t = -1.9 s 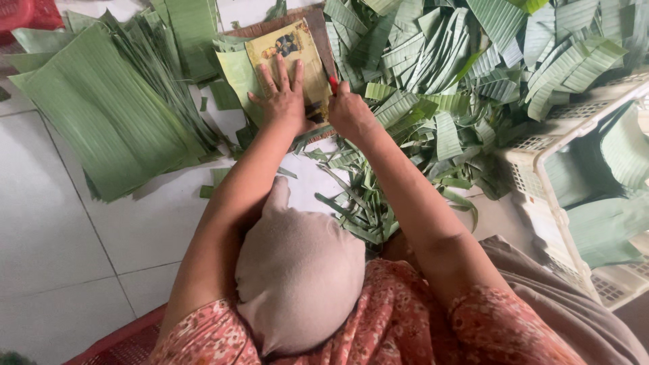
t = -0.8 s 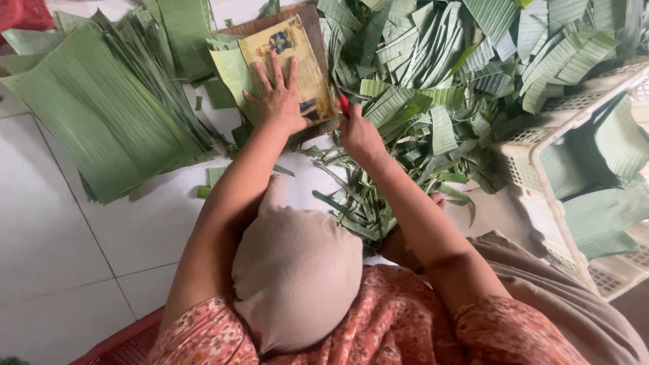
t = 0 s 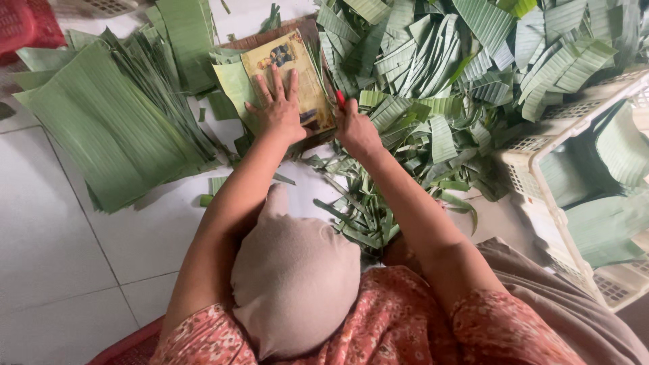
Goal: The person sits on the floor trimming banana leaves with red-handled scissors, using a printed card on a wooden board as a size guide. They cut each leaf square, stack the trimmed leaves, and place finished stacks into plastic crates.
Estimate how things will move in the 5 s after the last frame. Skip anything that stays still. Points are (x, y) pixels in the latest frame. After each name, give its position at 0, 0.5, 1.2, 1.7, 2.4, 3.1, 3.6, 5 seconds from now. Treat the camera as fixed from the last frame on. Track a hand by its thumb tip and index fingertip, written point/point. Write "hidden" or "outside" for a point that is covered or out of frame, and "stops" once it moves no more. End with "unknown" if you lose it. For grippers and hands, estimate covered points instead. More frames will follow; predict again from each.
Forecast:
red-handled cutter: (339, 96) (360, 126) (400, 98) (406, 92) stops
yellow printed card: (289, 86) (289, 88) (297, 88) (319, 96) (340, 99) (340, 103) (313, 96) (299, 108)
trimmed banana leaf stack: (265, 93) (265, 95) (275, 96) (296, 102) (318, 109) (316, 110) (292, 89) (291, 110)
left hand: (304, 133)/(293, 68) (311, 135)/(293, 68) (317, 134)/(300, 70) (329, 110)/(322, 84) (352, 123)/(344, 91) (350, 123)/(341, 84) (350, 151)/(361, 125) (274, 119)/(268, 119)
right hand: (337, 112)/(349, 110) (352, 141)/(360, 140) (394, 114)/(403, 113) (274, 59)/(273, 44) (247, 73)/(270, 68) (321, 93)/(266, 58) (314, 74)/(313, 61) (312, 107)/(332, 96)

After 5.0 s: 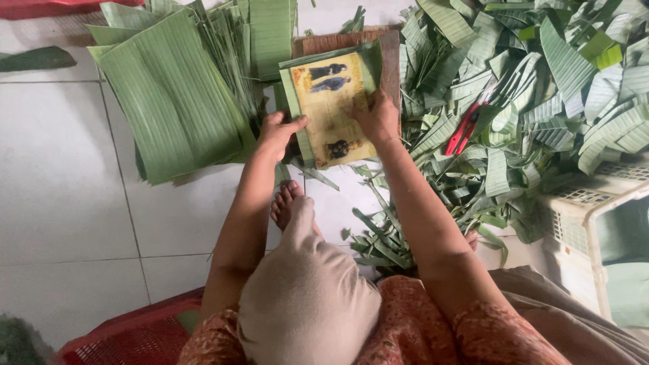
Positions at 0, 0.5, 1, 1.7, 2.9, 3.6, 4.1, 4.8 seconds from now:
red-handled cutter: (467, 124) (467, 124) (467, 124) (467, 124) (482, 122) (371, 81) (364, 78) (379, 174)
yellow printed card: (335, 109) (341, 108) (341, 109) (341, 108) (324, 104) (324, 106) (321, 106) (319, 101)
trimmed banana leaf stack: (327, 109) (327, 109) (327, 110) (327, 110) (314, 103) (313, 105) (310, 106) (307, 103)
left hand: (308, 116)/(301, 114) (309, 115)/(297, 112) (308, 118)/(305, 115) (314, 109)/(278, 91) (334, 146)/(326, 85) (332, 146)/(325, 84) (331, 147)/(323, 85) (329, 140)/(321, 78)
right hand: (348, 111)/(369, 104) (353, 107)/(377, 98) (355, 106)/(376, 99) (354, 105)/(374, 98) (450, 109)/(466, 107) (357, 97)/(368, 93) (350, 93)/(362, 86) (368, 187)/(378, 181)

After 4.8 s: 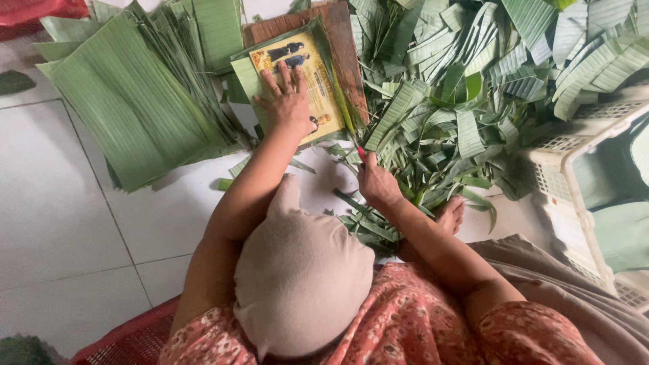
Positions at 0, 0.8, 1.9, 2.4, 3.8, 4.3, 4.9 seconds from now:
red-handled cutter: (360, 152) (334, 58) (368, 167) (325, 53) (367, 130) (425, 126) (396, 132)
left hand: (314, 127)/(296, 65) (316, 133)/(298, 72) (314, 128)/(296, 67) (314, 129)/(295, 69) (314, 131)/(295, 70) (286, 96)/(273, 59) (275, 89)/(249, 38)
right hand: (359, 168)/(369, 162) (332, 74)/(344, 67) (366, 178)/(375, 172) (323, 65)/(335, 60) (363, 142)/(370, 141) (415, 133)/(415, 139) (390, 142)/(391, 147)

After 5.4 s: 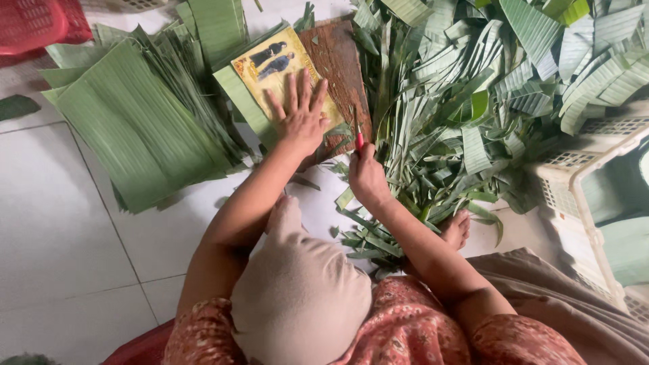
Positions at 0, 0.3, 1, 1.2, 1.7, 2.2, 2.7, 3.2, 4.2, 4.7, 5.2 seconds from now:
red-handled cutter: (359, 140) (347, 138) (416, 112) (409, 120) stops
yellow printed card: (285, 86) (284, 84) (294, 85) (294, 85) (319, 70) (299, 57) (266, 35) stops
trimmed banana leaf stack: (273, 93) (271, 90) (276, 93) (281, 93) (276, 92) (246, 50) (393, 20) (480, 72) (619, 155) stops
left hand: (327, 117)/(324, 75) (327, 118)/(324, 78) (271, 107)/(248, 90) (261, 109)/(255, 109) (280, 100)/(263, 82) (223, 101)/(199, 62) (313, 140)/(327, 102) (226, 85)/(235, 75) (196, 126)/(196, 119) (218, 126)/(212, 122) (147, 98)/(128, 93)
right hand: (355, 156)/(365, 152) (342, 157)/(353, 154) (405, 118)/(420, 102) (343, 109)/(355, 78) (303, 103)/(321, 64) (319, 120)/(326, 88) (430, 52)/(441, 24) unknown

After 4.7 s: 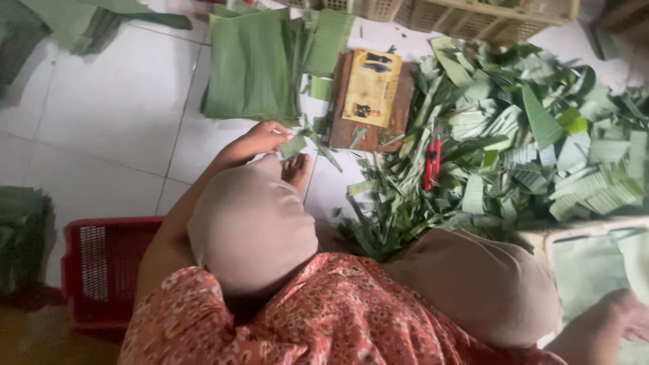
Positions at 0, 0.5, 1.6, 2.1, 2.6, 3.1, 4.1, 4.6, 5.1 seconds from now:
yellow printed card: (371, 87) (371, 87) (371, 87) (371, 87) (371, 87) (371, 87) (377, 88) (209, 70) (187, 144)
thick untrimmed banana leaf stack: (251, 66) (251, 66) (277, 71) (271, 72) (274, 87) (269, 83) (399, 144) (400, 151) (395, 147)
left hand: (295, 136)/(290, 133) (259, 96)/(248, 89) (270, 94)/(241, 71) (267, 100)/(238, 75) (266, 100)/(237, 74) (235, 68)/(229, 76) (369, 110)/(359, 113) (189, 101)/(192, 102) (240, 124)/(216, 113)

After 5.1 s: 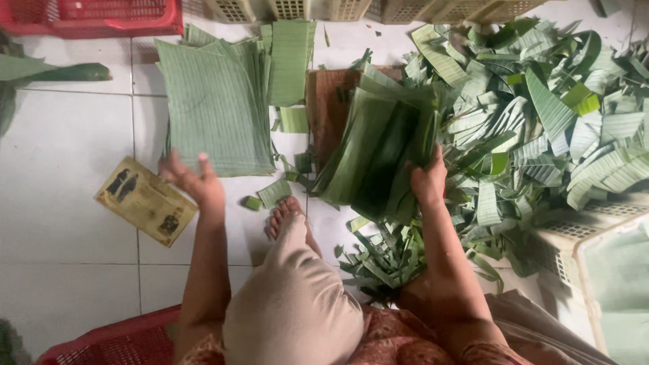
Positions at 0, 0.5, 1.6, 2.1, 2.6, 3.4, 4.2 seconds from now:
thick untrimmed banana leaf stack: (380, 147) (346, 141) (386, 145) (378, 133) (369, 132) (375, 130) (379, 125)
left hand: (202, 154)/(171, 150) (297, 100)/(325, 104) (333, 142)/(332, 128) (328, 127)/(316, 121) (307, 134)/(306, 126) (321, 155)/(299, 132) (145, 192)/(101, 210)
right hand: (409, 161)/(424, 140) (387, 158)/(401, 121) (381, 148)/(392, 135) (377, 165)/(387, 155) (364, 162)/(354, 157) (385, 162)/(367, 172) (279, 211)/(274, 208)

